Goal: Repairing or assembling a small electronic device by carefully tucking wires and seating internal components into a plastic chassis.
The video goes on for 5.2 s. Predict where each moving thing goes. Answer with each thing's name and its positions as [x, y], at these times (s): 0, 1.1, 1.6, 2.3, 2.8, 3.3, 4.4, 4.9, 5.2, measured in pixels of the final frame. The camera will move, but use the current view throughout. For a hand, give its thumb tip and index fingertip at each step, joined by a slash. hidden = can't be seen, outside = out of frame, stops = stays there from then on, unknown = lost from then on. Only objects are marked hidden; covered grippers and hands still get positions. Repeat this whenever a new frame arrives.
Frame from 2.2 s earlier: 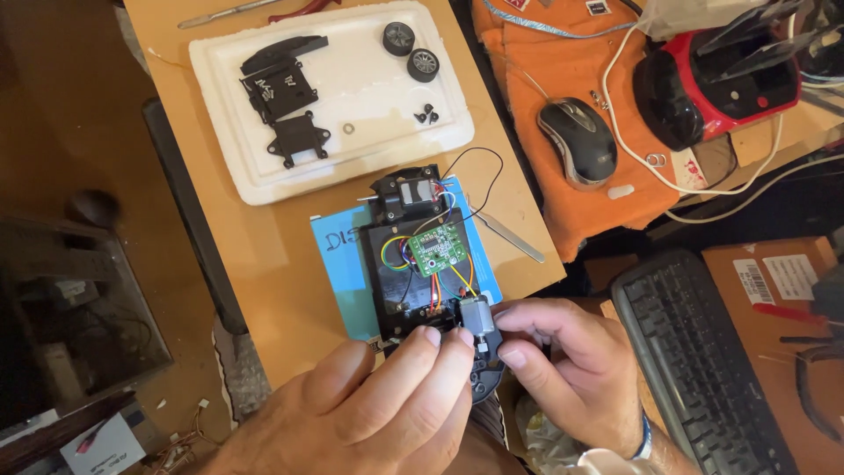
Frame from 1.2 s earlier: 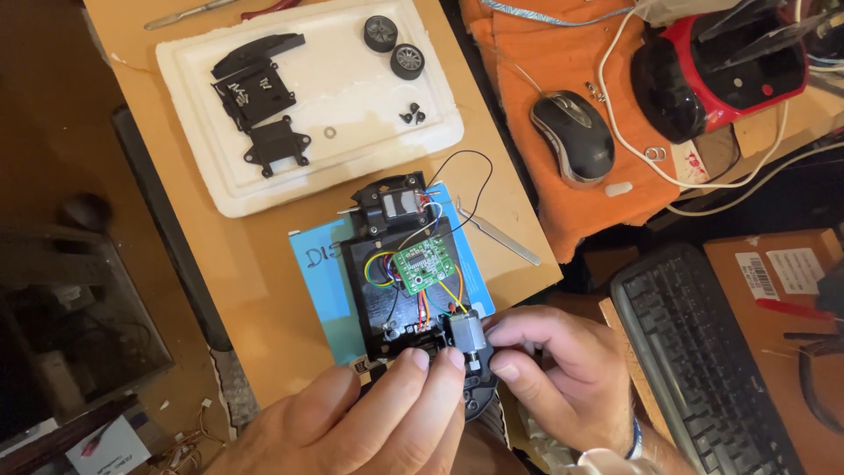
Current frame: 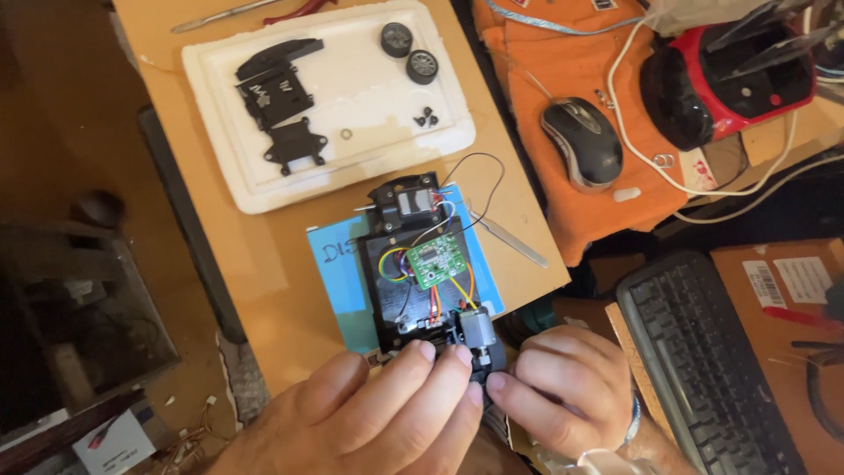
left hand: [466, 401]/[470, 391] [433, 447]/[415, 394] [429, 413]/[418, 401] [425, 402]/[413, 401] [423, 408]/[408, 410] [423, 401]/[421, 403] [433, 400]/[433, 402] [437, 407]/[435, 402] [441, 406]/[434, 403]
right hand: [510, 397]/[495, 381] [492, 386]/[474, 366] [489, 371]/[468, 362] [475, 371]/[457, 367] [479, 371]/[457, 370] [485, 361]/[457, 365] [429, 363]/[444, 379] stops

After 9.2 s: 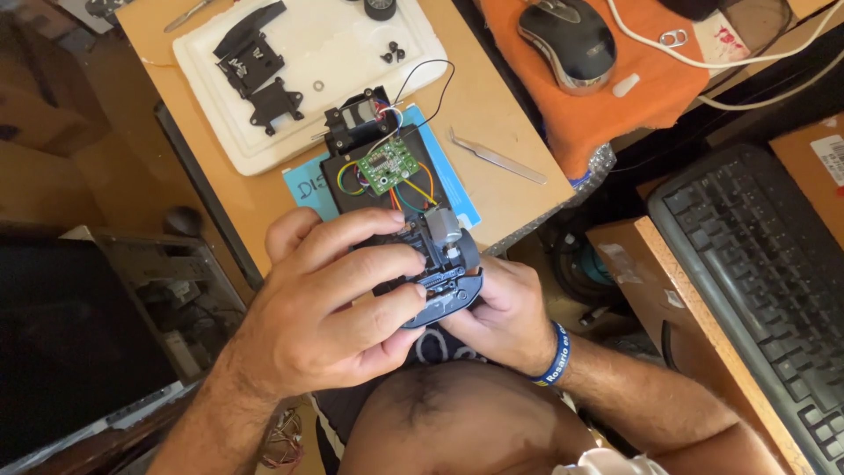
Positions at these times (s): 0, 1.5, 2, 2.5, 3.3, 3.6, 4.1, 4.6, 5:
thin black stick tool: hidden [521, 334] [498, 338] [479, 327] [561, 184] [522, 147] [470, 127] [465, 138] [465, 138]
left hand: [423, 303]/[412, 301] [416, 331]/[396, 308] [413, 328]/[393, 309] [394, 362]/[382, 285] [311, 386]/[297, 321] [330, 354]/[312, 307] [363, 316]/[341, 282] [345, 326]/[327, 291] [365, 351]/[349, 297]
right hand: [427, 292]/[450, 294] [461, 332]/[483, 283] [447, 322]/[447, 284] [451, 311]/[440, 279] [595, 170]/[577, 169] [532, 157]/[526, 142] [482, 130]/[483, 124] [489, 190]/[481, 165] [473, 233]/[478, 201]

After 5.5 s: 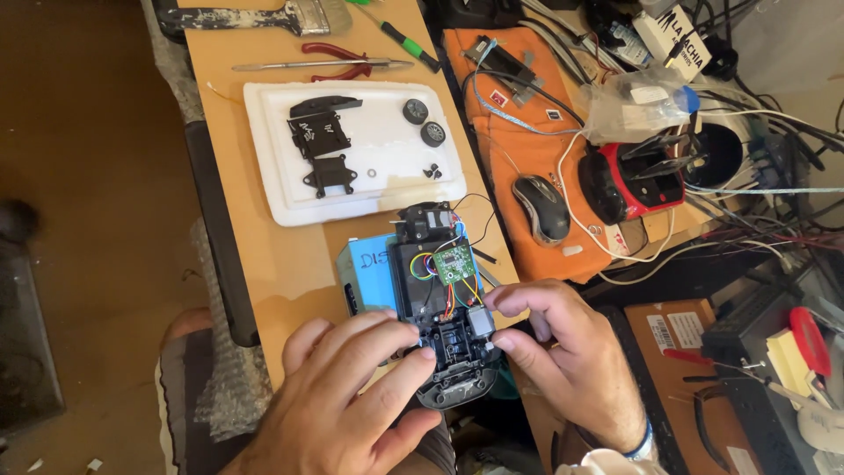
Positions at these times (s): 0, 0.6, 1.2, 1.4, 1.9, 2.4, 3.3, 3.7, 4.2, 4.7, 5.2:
small silver motor: [480, 321] [477, 331] [458, 343] [460, 343] [460, 342] [457, 341] [458, 341] [460, 341] [457, 338] [460, 341] [465, 339]
left hand: [437, 408]/[426, 356] [439, 405]/[427, 352] [440, 404]/[427, 343] [439, 403]/[426, 342] [438, 404]/[425, 339] [439, 402]/[426, 337] [445, 403]/[431, 340] [444, 400]/[429, 338] [441, 401]/[435, 342] [444, 400]/[450, 356] [447, 393]/[448, 347]
right hand: [499, 335]/[506, 309] [497, 345]/[491, 317] [473, 356]/[462, 339] [475, 352]/[467, 341] [474, 353]/[464, 336] [482, 352]/[468, 341] [478, 353]/[468, 335] [459, 379]/[458, 322] [456, 368]/[477, 359] [478, 344]/[469, 339] [478, 350]/[477, 340]

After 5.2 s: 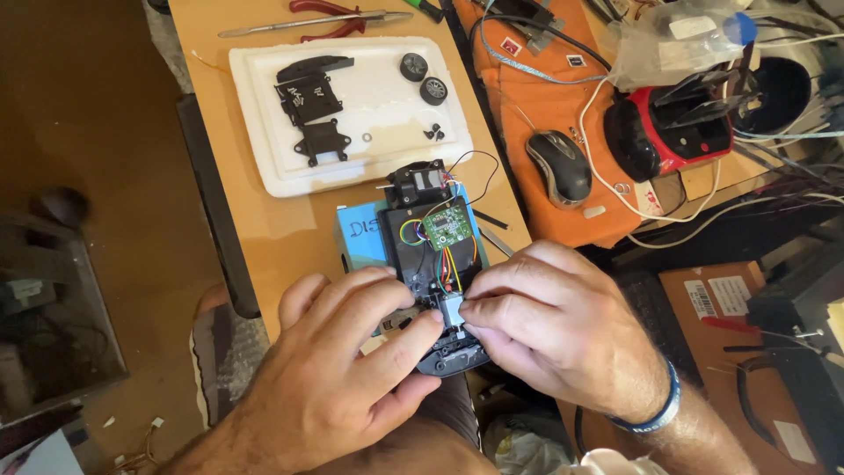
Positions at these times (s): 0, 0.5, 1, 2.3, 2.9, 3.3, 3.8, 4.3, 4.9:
black toy car chassis: [437, 268] [434, 265] [440, 264] [445, 278] [458, 290] [451, 289] [443, 291] [439, 282] [447, 283]
small silver motor: [454, 310] [449, 306] [452, 309] [459, 322] [471, 325] [461, 326] [452, 328] stops
left hand: [437, 366]/[435, 319] [438, 368]/[427, 308] [445, 369]/[428, 304] [451, 386]/[431, 320] [458, 401]/[432, 318] [445, 408]/[425, 316] [436, 406]/[418, 321] [420, 404]/[407, 334] [432, 361]/[421, 333]
right hand: [467, 321]/[467, 311] [471, 324]/[465, 308] [472, 351]/[464, 303] [483, 361]/[470, 316] [493, 337]/[513, 315] [471, 326]/[469, 314] [478, 333]/[461, 329] [469, 323]/[462, 327] [477, 330]/[466, 326]

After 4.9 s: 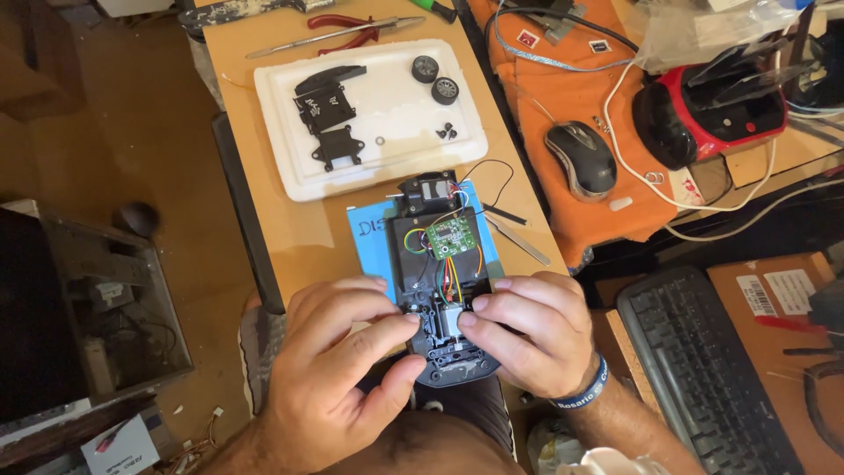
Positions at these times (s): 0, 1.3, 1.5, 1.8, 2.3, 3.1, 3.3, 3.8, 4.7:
black toy car chassis: [443, 277] [448, 286] [447, 285] [445, 287] [443, 292] [430, 293] stops
left hand: [422, 352]/[413, 325] [412, 347]/[432, 324] [407, 343]/[428, 321] [403, 342]/[426, 320] [415, 444]/[373, 367] [411, 374]/[403, 345] [411, 376]/[404, 344] [407, 382]/[403, 336] [422, 399]/[387, 328]
right hand: [478, 324]/[467, 320] [476, 323]/[470, 322] [478, 328]/[465, 322] [483, 332]/[463, 317] [462, 328]/[465, 340] [472, 323]/[463, 322] [484, 329]/[482, 317] [528, 328]/[511, 307] [533, 345]/[511, 317]

